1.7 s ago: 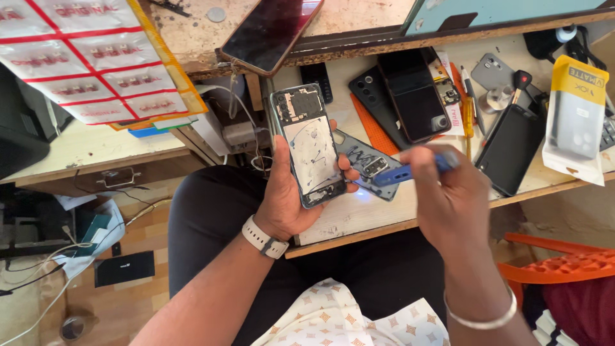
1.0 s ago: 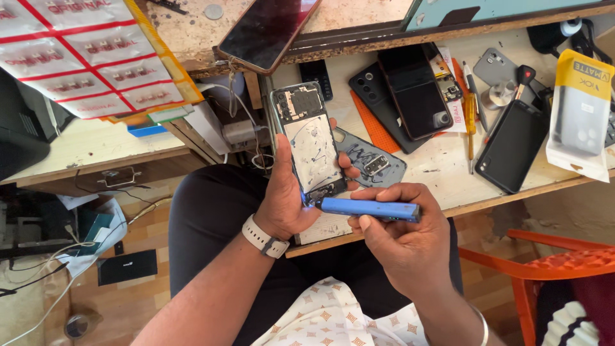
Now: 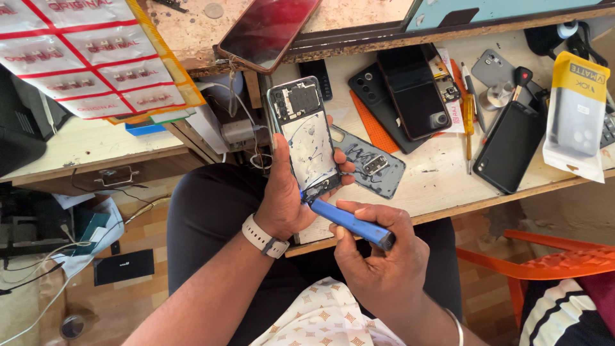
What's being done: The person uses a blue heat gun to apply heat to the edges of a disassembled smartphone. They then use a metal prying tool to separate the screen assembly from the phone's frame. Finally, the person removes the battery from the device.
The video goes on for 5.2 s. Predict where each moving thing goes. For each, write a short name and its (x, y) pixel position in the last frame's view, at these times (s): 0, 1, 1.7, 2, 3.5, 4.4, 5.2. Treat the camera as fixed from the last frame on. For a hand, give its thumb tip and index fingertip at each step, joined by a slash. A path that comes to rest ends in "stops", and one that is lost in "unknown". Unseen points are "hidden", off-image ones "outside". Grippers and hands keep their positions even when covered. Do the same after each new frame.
blue pen-shaped electric tool: (350, 223) (357, 224) (357, 225) (354, 228) (347, 233) (353, 234) (433, 189)
right hand: (340, 229)/(362, 211) (349, 234)/(372, 214) (351, 235)/(374, 214) (348, 237)/(369, 217) (336, 237)/(360, 222) (346, 241)/(367, 225) (424, 194)/(453, 183)

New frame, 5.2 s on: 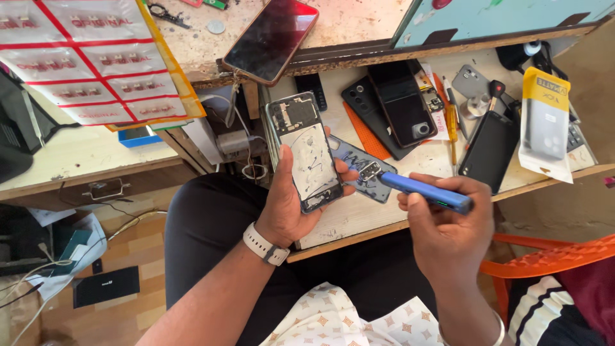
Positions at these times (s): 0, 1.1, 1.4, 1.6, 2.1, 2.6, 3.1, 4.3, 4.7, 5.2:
opened smartphone without back cover: (306, 153) (307, 153) (306, 153) (307, 154) (326, 159) (333, 164) (334, 167) (323, 160) (338, 171) (336, 166)
blue pen-shaped electric tool: (423, 190) (427, 189) (432, 158) (407, 144) (386, 143) hidden hidden (389, 153) stops
left hand: (277, 147)/(326, 133) (273, 145)/(328, 135) (270, 144)/(329, 135) (268, 142)/(332, 136) (295, 147)/(349, 147) (308, 154)/(350, 165) (310, 156)/(351, 167) (299, 159)/(338, 148) (339, 190)/(346, 163) (349, 187)/(344, 145)
right hand: (415, 195)/(440, 184) (417, 195)/(437, 183) (429, 171)/(441, 155) (403, 159)/(411, 143) (378, 158)/(385, 143) (340, 153)/(345, 138) (339, 157)/(344, 142) (345, 197)/(353, 185) (361, 172)/(354, 162) (360, 172)/(355, 168)

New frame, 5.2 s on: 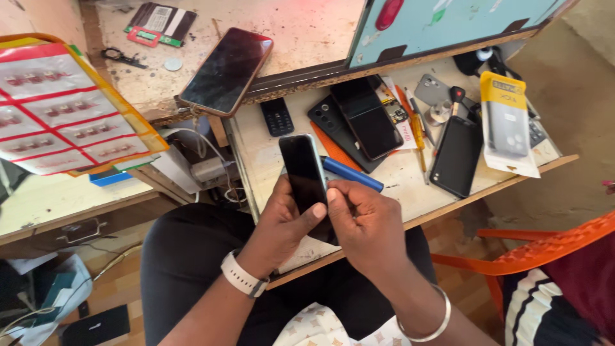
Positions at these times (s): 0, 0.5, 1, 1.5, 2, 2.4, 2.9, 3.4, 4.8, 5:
opened smartphone without back cover: (308, 188) (311, 191) (312, 190) (319, 195) (325, 202) (323, 215) (318, 231) (326, 216) stops
left hand: (322, 209)/(316, 165) (326, 210)/(315, 167) (329, 211)/(316, 169) (330, 214)/(323, 180) (317, 204)/(322, 171) (321, 202)/(333, 179) (319, 204)/(339, 182) (316, 215)/(332, 181) (285, 207)/(344, 208) (285, 214)/(346, 216)
right hand: (332, 192)/(328, 187) (336, 190)/(331, 192) (337, 189)/(340, 168) (343, 155)/(333, 132) (350, 198)/(350, 188) (337, 221)/(340, 202) (336, 230)/(338, 231) (314, 262)/(320, 258) (344, 178)/(357, 176) (343, 184)/(360, 178)

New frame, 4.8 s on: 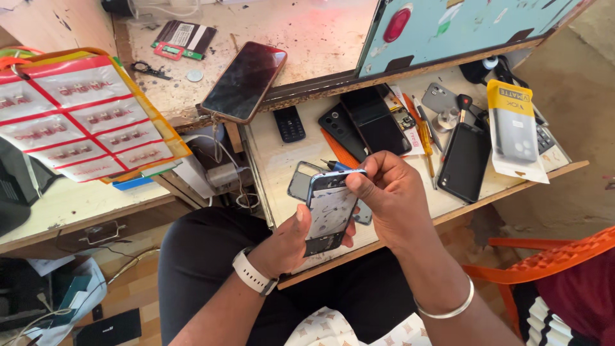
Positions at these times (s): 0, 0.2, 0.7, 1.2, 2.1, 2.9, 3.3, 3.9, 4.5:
opened smartphone without back cover: (332, 211) (333, 213) (338, 219) (337, 219) (358, 217) (347, 222) (337, 217) (328, 207) (320, 204)
left hand: (298, 204)/(352, 208) (298, 210)/(355, 216) (308, 217)/(354, 229) (312, 217)/(357, 220) (343, 230)/(338, 217) (343, 235)/(338, 218) (305, 206)/(330, 186) (324, 230)/(330, 174) (322, 228)/(323, 172)
right hand: (353, 178)/(365, 177) (352, 184)/(368, 179) (328, 211)/(364, 183) (344, 202)/(363, 186) (394, 213)/(418, 203) (351, 219)/(352, 213) (348, 255)/(349, 201) (334, 241)/(342, 210) (339, 242)/(331, 212)

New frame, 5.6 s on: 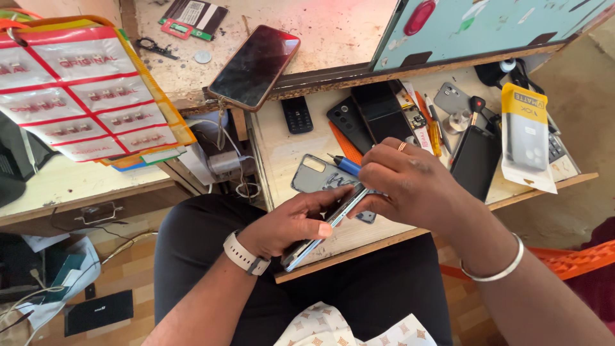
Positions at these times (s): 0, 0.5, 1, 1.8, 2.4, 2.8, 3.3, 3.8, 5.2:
opened smartphone without back cover: (327, 225) (323, 219) (319, 217) (299, 200) (303, 197) (332, 225) (333, 225) (330, 226) (323, 223)
left hand: (331, 230)/(354, 192) (317, 215)/(346, 218) (315, 207)/(342, 216) (273, 178)/(335, 182) (279, 179)/(340, 185) (329, 220)/(359, 224) (335, 220)/(354, 231) (329, 213)/(349, 233) (319, 199)/(359, 214)
right hand: (353, 214)/(370, 185) (351, 216)/(375, 180) (347, 208)/(378, 182) (369, 187)/(380, 166) (368, 184)/(379, 160) (366, 218)/(373, 190) (369, 216)/(374, 182) (362, 216)/(379, 173) (359, 196)/(372, 181)

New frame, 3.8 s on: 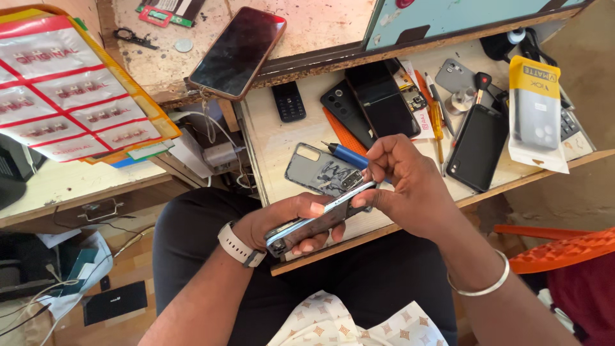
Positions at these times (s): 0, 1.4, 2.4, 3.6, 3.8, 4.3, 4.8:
opened smartphone without back cover: (320, 217) (313, 215) (315, 254) (326, 236) stops
left hand: (318, 204)/(340, 223) (306, 190)/(350, 203) (275, 271)/(361, 230) (327, 245)/(359, 205) (326, 246)/(360, 210) (327, 243)/(363, 214) (325, 241)/(362, 213)
right hand: (353, 205)/(369, 159) (350, 184)/(364, 168) (345, 261)/(382, 219) (367, 224)/(388, 207) (366, 231)/(394, 212) (361, 237)/(398, 211) (359, 231)/(401, 212)

